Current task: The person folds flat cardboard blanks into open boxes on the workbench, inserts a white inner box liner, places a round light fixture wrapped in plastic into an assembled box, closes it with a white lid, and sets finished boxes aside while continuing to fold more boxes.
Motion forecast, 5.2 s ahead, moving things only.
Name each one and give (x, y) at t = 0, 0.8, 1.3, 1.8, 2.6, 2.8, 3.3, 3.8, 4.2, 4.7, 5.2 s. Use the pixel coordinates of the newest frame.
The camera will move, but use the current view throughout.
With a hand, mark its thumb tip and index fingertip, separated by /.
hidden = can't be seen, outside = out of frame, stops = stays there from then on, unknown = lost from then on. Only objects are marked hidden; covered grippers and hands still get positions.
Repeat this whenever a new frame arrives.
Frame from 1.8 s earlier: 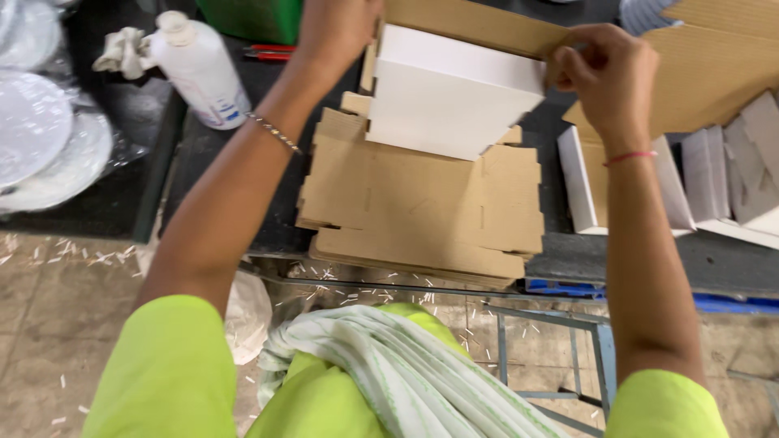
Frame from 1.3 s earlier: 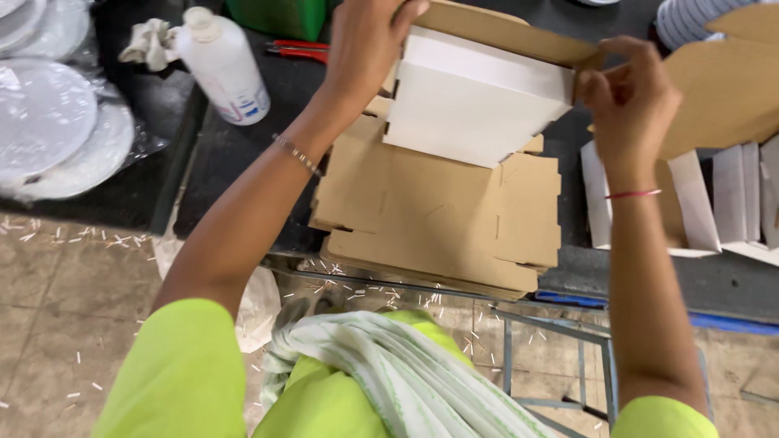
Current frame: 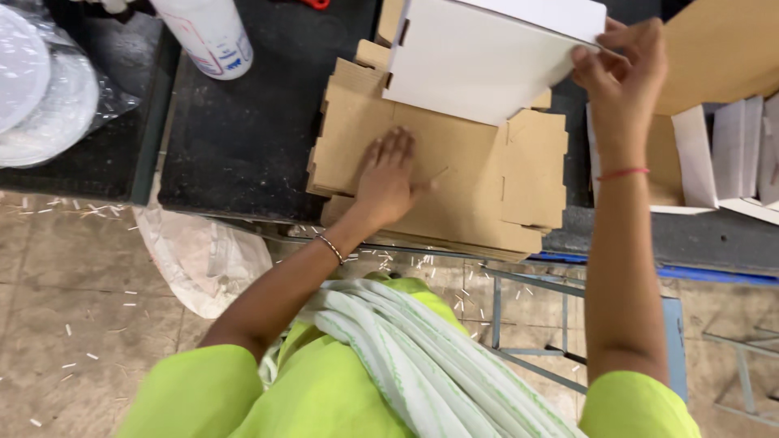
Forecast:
white cardboard box: (487, 55) (489, 46) (462, 142) (433, 173) (221, 98) (217, 103) stops
white plastic bottle: (209, 32) (209, 32) (209, 32) outside outside stops
foldable white and brown cardboard box: (441, 164) (441, 164) (441, 164) (441, 164) (441, 164) (441, 164) (441, 164) (441, 164) (455, 136) stops
left hand: (440, 188)/(424, 145) (533, 299)/(546, 286) (260, 83)/(193, 57) outside outside outside (166, 117)/(137, 92) (340, 170)/(310, 141) (328, 159)/(323, 146) (446, 213)/(430, 163) (392, 67)/(389, 76)
right hand: (586, 41)/(607, 46) (611, 33)/(618, 56) (569, 142)/(541, 142) (485, 198)/(486, 183) (275, 110)/(299, 72) (285, 116)/(295, 80) (468, 189)/(495, 163) (533, 198)/(570, 196) (569, 210)/(573, 190) (437, 203)/(467, 170) (529, 101)/(520, 104)

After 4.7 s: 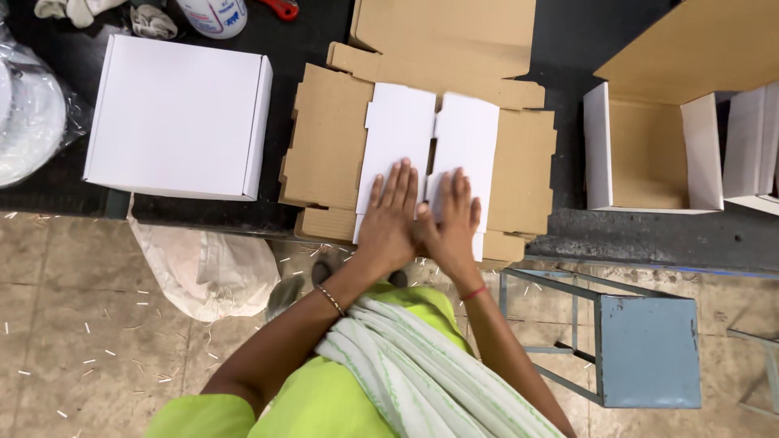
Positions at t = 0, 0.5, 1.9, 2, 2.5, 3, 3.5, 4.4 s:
foldable white and brown cardboard box: (432, 140) (438, 138) (426, 156) (426, 156) (423, 156) (434, 140) (443, 131) (450, 142)
left hand: (429, 216)/(410, 165) (368, 64)/(370, 73) (271, 116)/(289, 115) (267, 184)/(278, 183) (367, 244)/(376, 212) (296, 104)/(317, 85) (385, 12)/(409, 28) (381, 73)/(382, 57)
right hand: (421, 205)/(452, 170) (517, 94)/(509, 98) (563, 187)/(537, 180) (545, 240)/(527, 236) (417, 280)/(420, 256) (431, 225)/(426, 216) (427, 223)/(426, 211) (417, 226)/(383, 188)

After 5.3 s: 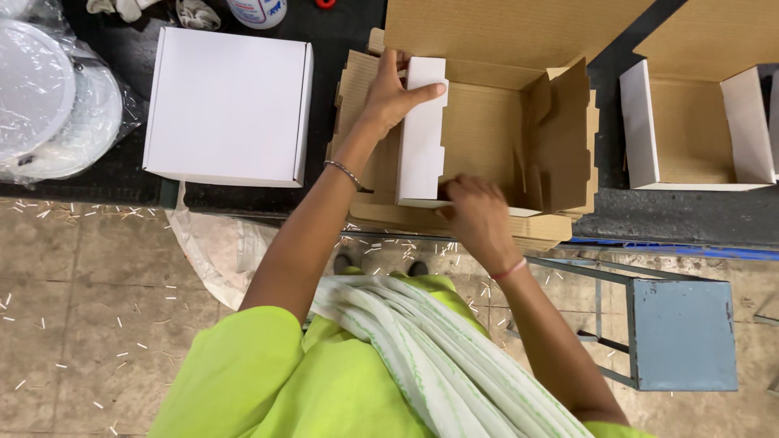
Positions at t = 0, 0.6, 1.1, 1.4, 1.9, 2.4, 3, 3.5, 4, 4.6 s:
foldable white and brown cardboard box: (487, 131) (495, 115) (518, 96) (515, 97) (473, 97) (481, 98) (482, 91) (469, 84) (472, 91) (482, 125)
left hand: (442, 89)/(410, 53) (422, 94)/(398, 74) (485, 176)/(476, 145) (477, 176)/(464, 157) (444, 163)/(453, 132) (453, 153)/(451, 138) (475, 167)/(457, 165) (461, 148)/(461, 126) (487, 161)/(463, 159) (501, 142)/(489, 85)
right hand: (443, 211)/(447, 197) (432, 189)/(446, 156) (487, 175)/(500, 165) (480, 174)/(496, 172) (592, 134)/(581, 96) (553, 179)/(552, 149) (554, 151)/(541, 142) (528, 143)/(502, 117) (484, 166)/(502, 143) (536, 125)/(531, 103)

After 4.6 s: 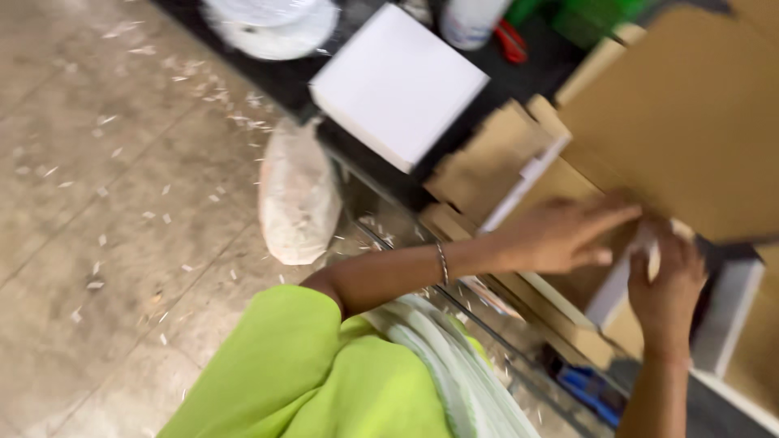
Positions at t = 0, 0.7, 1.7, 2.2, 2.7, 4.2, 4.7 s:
foldable white and brown cardboard box: (578, 225) (574, 224) (577, 216) (569, 210) (571, 222) (680, 157) (673, 158)
round light fixture in plastic: (262, 7) outside (560, 221) (560, 221) (560, 221) hidden hidden
left hand: (591, 246)/(612, 195) outside (528, 243)/(536, 237) unknown
right hand: (628, 254)/(635, 233) (520, 283)/(529, 255) (649, 316)/(660, 306) (772, 202)/outside (663, 297)/(671, 264) outside outside

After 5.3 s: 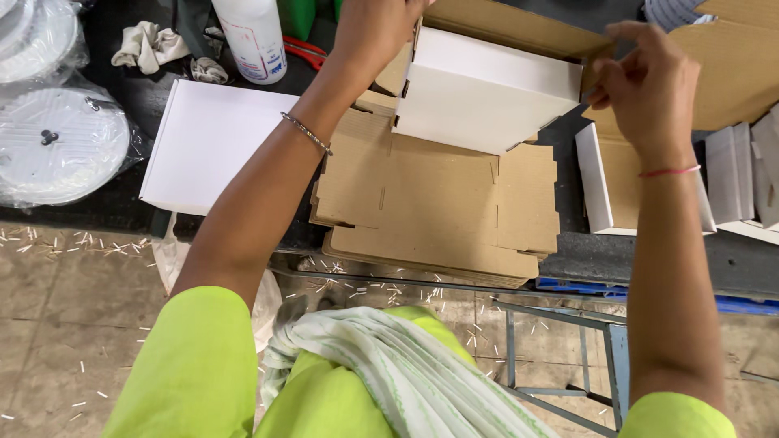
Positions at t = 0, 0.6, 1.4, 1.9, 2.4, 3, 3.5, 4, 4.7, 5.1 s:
foldable white and brown cardboard box: (484, 83) (487, 87) (473, 87) (469, 92) (463, 95) (446, 179) (239, 137) (226, 135) (215, 134) (215, 134)
left hand: outside/(417, 7) (429, 59)/(413, 53) (400, 75)/(395, 73) (391, 111)/(386, 103) (414, 165)/(425, 194) (391, 205)/(382, 183) (159, 178)/(155, 158) (235, 218)/(199, 148) (352, 214)/(315, 178) (349, 213)/(310, 179)
right hand: (606, 66)/(608, 44) (580, 88)/(581, 88) (520, 21)/(525, 25) (520, 23)/(527, 39) (514, 32)/(520, 42) (531, 158)/(526, 147) (463, 258)/(448, 250) (421, 251)/(414, 246) (546, 236)/(570, 228) (557, 231)/(565, 216)

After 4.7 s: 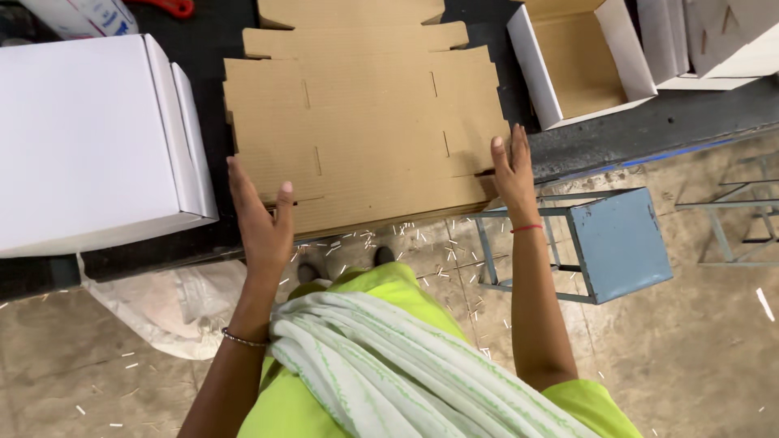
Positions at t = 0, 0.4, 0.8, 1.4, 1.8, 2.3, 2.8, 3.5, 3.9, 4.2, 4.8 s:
brown cardboard box blank: (371, 122) (371, 122) (371, 118) (369, 105) (374, 101) (384, 96) (373, 106) (377, 113) (375, 125) (376, 121) (378, 105)
left hand: (291, 183)/(234, 156) (288, 183)/(229, 159) (267, 179)/(210, 162) (282, 164)/(283, 160) (394, 185)/(362, 144) (301, 40)/(277, 48) (326, 81)/(316, 56) (308, 31)/(295, 26) (231, 193)/(253, 188) (369, 243)/(360, 214) (351, 203)/(339, 166)
right hand: (496, 142)/(517, 126) (506, 137)/(510, 117) (493, 132)/(490, 125) (490, 141)/(491, 112) (386, 156)/(391, 129) (443, 42)/(428, 50) (415, 82)/(427, 48) (443, 18)/(428, 46) (522, 159)/(499, 163) (420, 230)/(419, 215) (408, 199)/(397, 188)

